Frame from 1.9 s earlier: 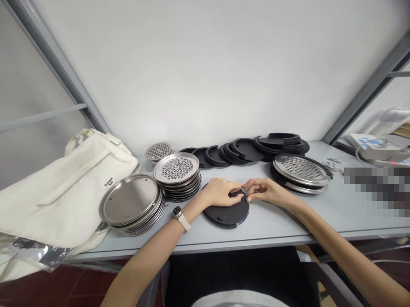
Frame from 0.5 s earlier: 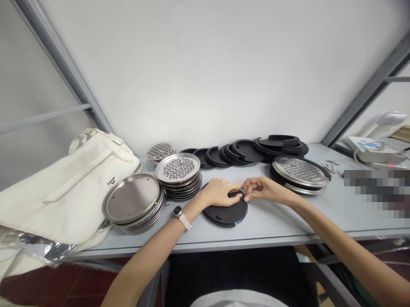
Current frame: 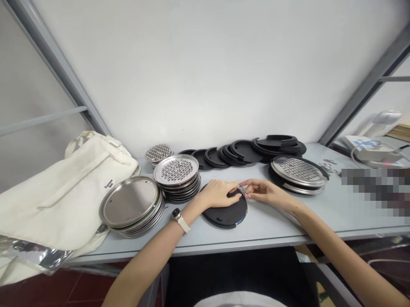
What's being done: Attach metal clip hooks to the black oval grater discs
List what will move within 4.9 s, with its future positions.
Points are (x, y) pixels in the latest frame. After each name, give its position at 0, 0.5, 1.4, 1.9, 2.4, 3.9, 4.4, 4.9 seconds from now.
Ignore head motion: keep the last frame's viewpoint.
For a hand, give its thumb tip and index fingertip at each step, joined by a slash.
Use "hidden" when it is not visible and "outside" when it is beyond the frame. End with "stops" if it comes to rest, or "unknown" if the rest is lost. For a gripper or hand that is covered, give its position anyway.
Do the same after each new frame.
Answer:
left hand: (240, 195)/(233, 194) (239, 188)/(235, 188) (243, 193)/(235, 190) (240, 196)/(241, 187) (241, 196)/(250, 180) (241, 196)/(247, 183) stops
right hand: (247, 195)/(239, 187) (245, 191)/(243, 192) (248, 186)/(252, 195) (243, 191)/(250, 202) (245, 191)/(246, 202) (245, 190)/(249, 203) stops

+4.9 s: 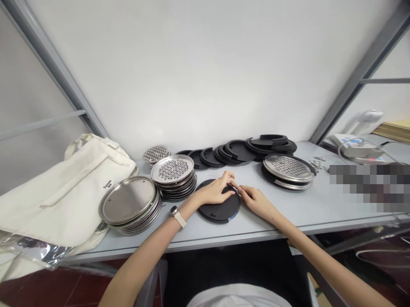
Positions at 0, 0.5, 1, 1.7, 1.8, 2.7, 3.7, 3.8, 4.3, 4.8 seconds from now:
small metal clip hook: (236, 188) (236, 189) (235, 191) (236, 191) (236, 191) (248, 188) (242, 184) stops
left hand: (234, 193)/(237, 180) (234, 193)/(237, 180) (234, 194)/(237, 181) (234, 194)/(238, 181) (235, 194)/(239, 181) (231, 188)/(238, 178) (240, 185)/(244, 185) (238, 183)/(243, 185) (236, 185)/(241, 189) (236, 185)/(240, 189)
right hand: (237, 188)/(242, 199) (237, 189)/(243, 200) (237, 190)/(243, 200) (238, 192)/(244, 202) (238, 191)/(244, 202) (251, 189)/(252, 201) (243, 185)/(249, 194) stops

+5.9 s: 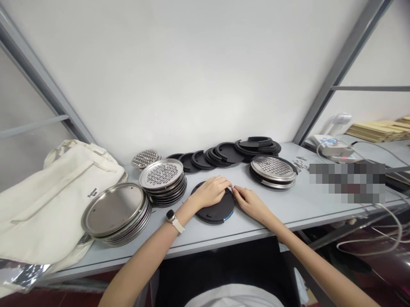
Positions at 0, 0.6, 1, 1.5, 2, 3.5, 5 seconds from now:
left hand: (224, 188)/(231, 190) (222, 187)/(227, 190) (223, 188)/(233, 187) (225, 189)/(232, 189) (220, 183)/(222, 184) (233, 200)/(233, 190) (234, 198)/(235, 193)

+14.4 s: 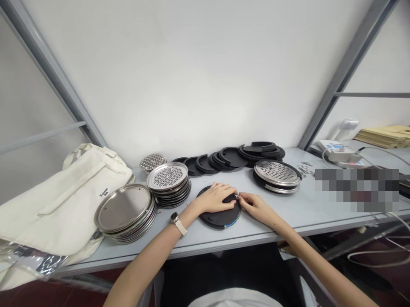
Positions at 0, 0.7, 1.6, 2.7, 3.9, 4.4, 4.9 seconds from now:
right hand: (237, 198)/(241, 207) (237, 198)/(239, 206) (238, 197)/(240, 206) (235, 194)/(235, 195) (237, 197)/(239, 198) (236, 195)/(238, 195) (237, 196)/(241, 200)

